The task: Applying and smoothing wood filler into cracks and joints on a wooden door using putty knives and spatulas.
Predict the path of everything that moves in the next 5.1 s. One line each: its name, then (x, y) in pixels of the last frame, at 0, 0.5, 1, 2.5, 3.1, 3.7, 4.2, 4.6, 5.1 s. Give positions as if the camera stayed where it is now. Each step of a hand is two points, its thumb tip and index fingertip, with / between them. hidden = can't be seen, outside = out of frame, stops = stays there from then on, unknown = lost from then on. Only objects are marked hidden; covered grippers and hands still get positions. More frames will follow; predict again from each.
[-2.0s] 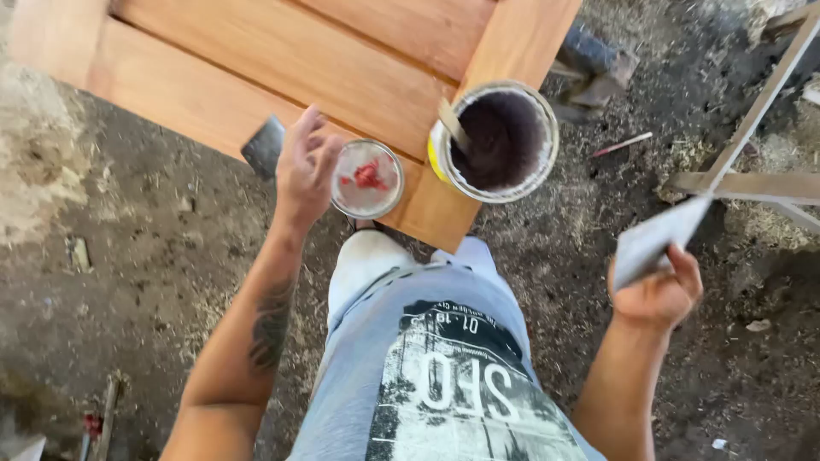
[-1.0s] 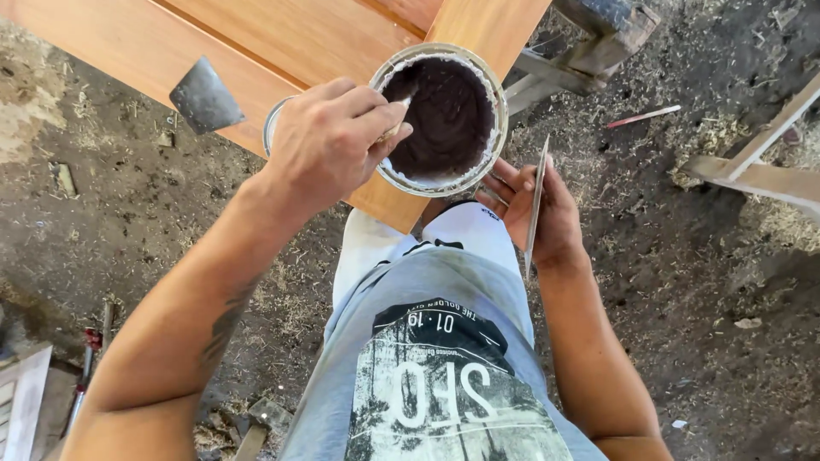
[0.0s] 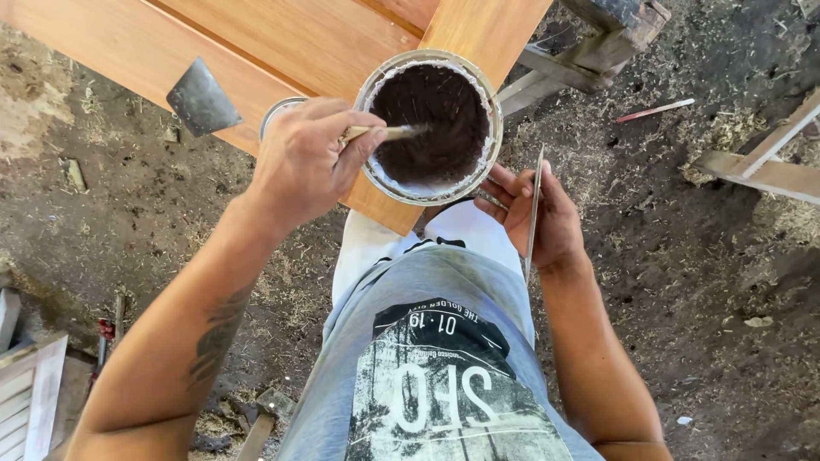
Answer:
large light metal scraper: (533, 215) (537, 202) (545, 163) (474, 187) (476, 202) (524, 175) (568, 173) (542, 159) (547, 155)
wooden stirring stick: (382, 133) (356, 144) (292, 164) (312, 241) (311, 221) (281, 184) (404, 102) (434, 123) (408, 144)
left hand: (383, 134)/(379, 127) (284, 128)/(307, 136) (148, 190)/(180, 191) (195, 326)/(185, 298) (177, 279)/(204, 288) (103, 269)/(128, 277) (376, 124)/(369, 130) (406, 143)/(396, 154) (386, 135)/(372, 131)
right hand: (548, 161)/(527, 193) (570, 166)/(541, 161) (589, 148)/(569, 113) (513, 151)/(482, 124) (518, 168)/(486, 127) (570, 148)/(532, 117) (610, 160)/(578, 140) (580, 149)/(548, 140) (586, 146)/(555, 131)

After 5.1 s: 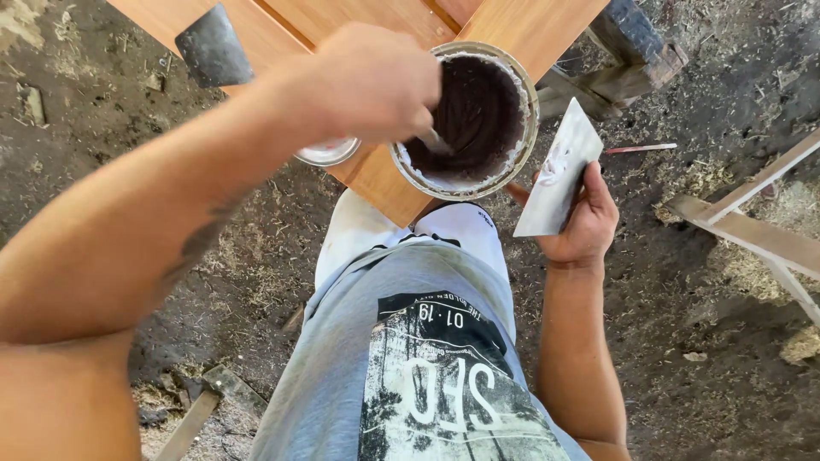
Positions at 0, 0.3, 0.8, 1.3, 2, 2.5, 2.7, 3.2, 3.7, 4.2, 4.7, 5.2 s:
large light metal scraper: (559, 170) (567, 179) (542, 171) (533, 148) (513, 172) (602, 170) (621, 185) (561, 188) (560, 182) (558, 175) (565, 176) (570, 171)
wooden stirring stick: (429, 136) (395, 129) (324, 155) (419, 199) (361, 190) (354, 131) (416, 144) (464, 121) (502, 102) (453, 124) (413, 143) (415, 151)
left hand: (417, 122)/(400, 115) (296, 78)/(272, 103) (169, 169)/(199, 174) (257, 245)/(259, 230) (178, 230)/(207, 216) (142, 179)/(177, 170) (246, 136)/(263, 124) (440, 118)/(431, 119) (431, 130)/(420, 131) (425, 152)/(412, 156) (381, 153)/(370, 155) (389, 159)/(389, 163)
right hand: (598, 167)/(572, 148) (616, 176)/(584, 155) (592, 155)/(560, 134) (587, 124)/(544, 103) (567, 149)/(536, 96) (644, 160)/(605, 127) (669, 179)/(637, 165) (592, 182)/(576, 151) (595, 176)/(576, 148) (593, 168)/(571, 143) (601, 166)/(569, 155) (604, 156)/(575, 147)

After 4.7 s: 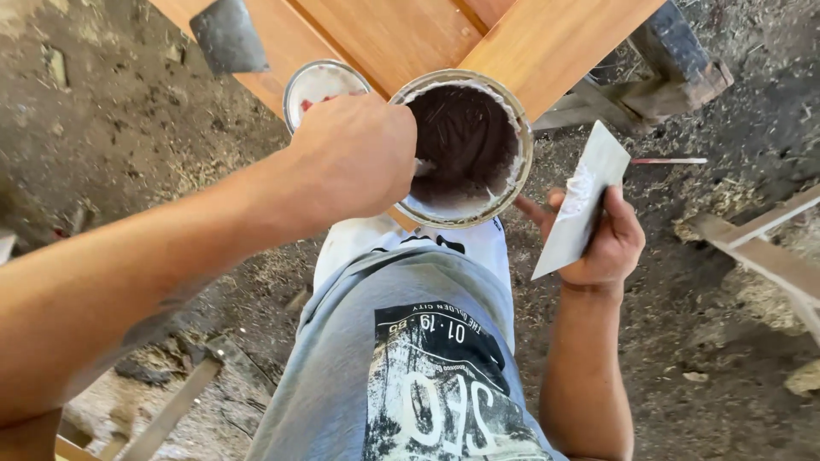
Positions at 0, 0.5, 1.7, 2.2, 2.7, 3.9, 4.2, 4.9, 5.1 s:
large light metal scraper: (582, 201) (587, 197) (517, 171) (509, 177) (498, 188) (657, 156) (681, 231) (424, 230) (295, 241)
small dark metal scraper: (228, 36) (228, 36) (228, 36) (228, 36) (228, 36) (228, 36) (227, 37) (78, 138) (36, 227)
wooden stirring stick: (420, 166) (439, 175) (352, 190) (346, 197) (331, 198) (499, 83) stops
left hand: (390, 164)/(378, 164) (397, 171)/(397, 174) (202, 293)/(207, 272) (218, 296)/(220, 303) (158, 288)/(184, 269) (353, 166)/(290, 22) (174, 5)/(146, 20) (74, 144)/(87, 127) (11, 218)/(14, 180)
right hand: (621, 195)/(588, 181) (625, 186)/(596, 174) (570, 147)/(525, 124) (561, 157)/(525, 107) (552, 163)/(511, 115) (709, 164)/(683, 140) (749, 237)/(696, 203) (464, 214)/(437, 154) (300, 213)/(292, 171)

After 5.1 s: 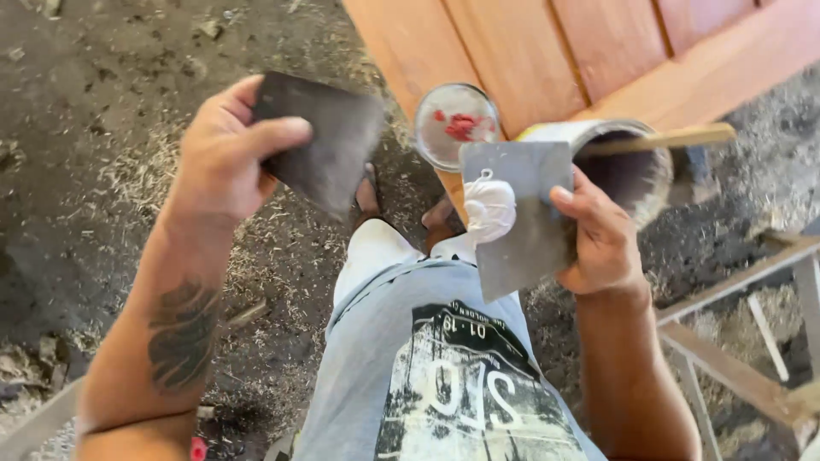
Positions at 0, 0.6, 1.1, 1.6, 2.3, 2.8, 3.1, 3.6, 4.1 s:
large light metal scraper: (519, 215) (347, 198) (328, 137) (319, 113) (361, 128) (397, 126) (392, 124) (500, 223) (558, 303)
small dark metal scraper: (318, 138) (255, 137) (303, 185) (276, 185) (268, 79) (268, 119) (320, 176) (301, 137) (439, 168)
left hand: (296, 123)/(304, 90) (227, 124)/(235, 103) (261, 164)/(278, 144) (199, 207)/(190, 187) (253, 112)/(238, 69) (248, 158)/(219, 107) (292, 194)/(265, 173) (288, 153)/(292, 131) (426, 184)/(450, 167)
right hand: (566, 189)/(531, 159) (355, 149)/(354, 133) (343, 107)/(329, 115) (351, 139)/(315, 130) (386, 115)/(377, 80) (421, 125)/(423, 84) (407, 135)/(421, 103) (528, 230)/(533, 180) (587, 314)/(582, 280)

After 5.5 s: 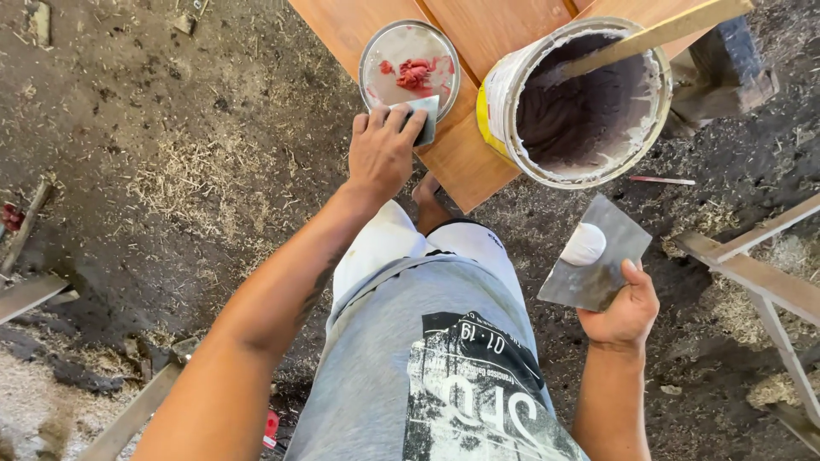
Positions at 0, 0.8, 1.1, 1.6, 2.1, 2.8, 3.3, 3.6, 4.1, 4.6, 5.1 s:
large light metal scraper: (594, 255) (589, 252) (590, 254) (601, 257) (548, 238) (87, 113) outside outside outside outside outside
small dark metal scraper: (415, 119) (411, 110) (409, 111) (373, 119) (322, 130) outside outside outside outside outside outside
left hand: (406, 138)/(423, 111) (412, 133)/(421, 105) (404, 135)/(418, 105) (401, 135)/(419, 108) (303, 140)/(317, 113) outside outside outside outside outside outside
right hand: (630, 264)/(622, 234) (624, 260)/(614, 232) (625, 263)/(614, 234) (643, 268)/(630, 232) (609, 238)/(583, 196) (106, 117)/(86, 98) outside outside outside outside outside

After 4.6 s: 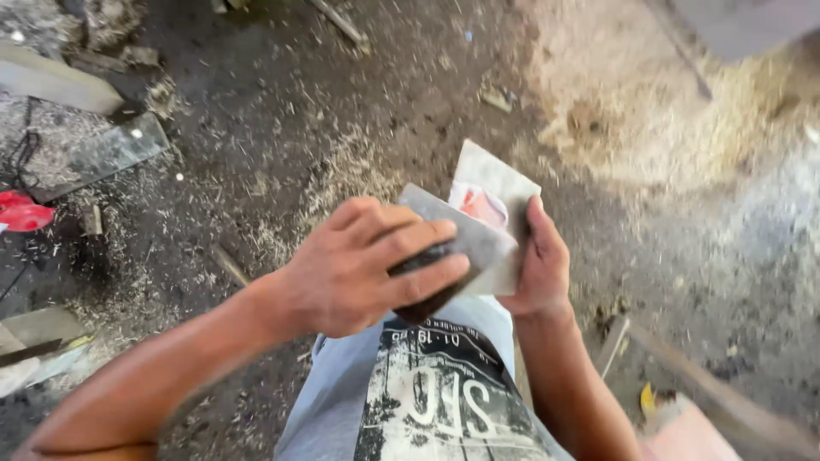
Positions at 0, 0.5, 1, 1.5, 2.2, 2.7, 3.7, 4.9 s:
large light metal scraper: (493, 211) (428, 63) outside outside outside outside outside outside
small dark metal scraper: (446, 250) (325, 76) outside outside outside outside outside outside
left hand: (412, 273)/(458, 251) (334, 121)/(343, 81) outside outside outside outside outside outside
right hand: (538, 197)/(486, 185) (464, 13)/(404, 31) outside outside outside outside outside outside

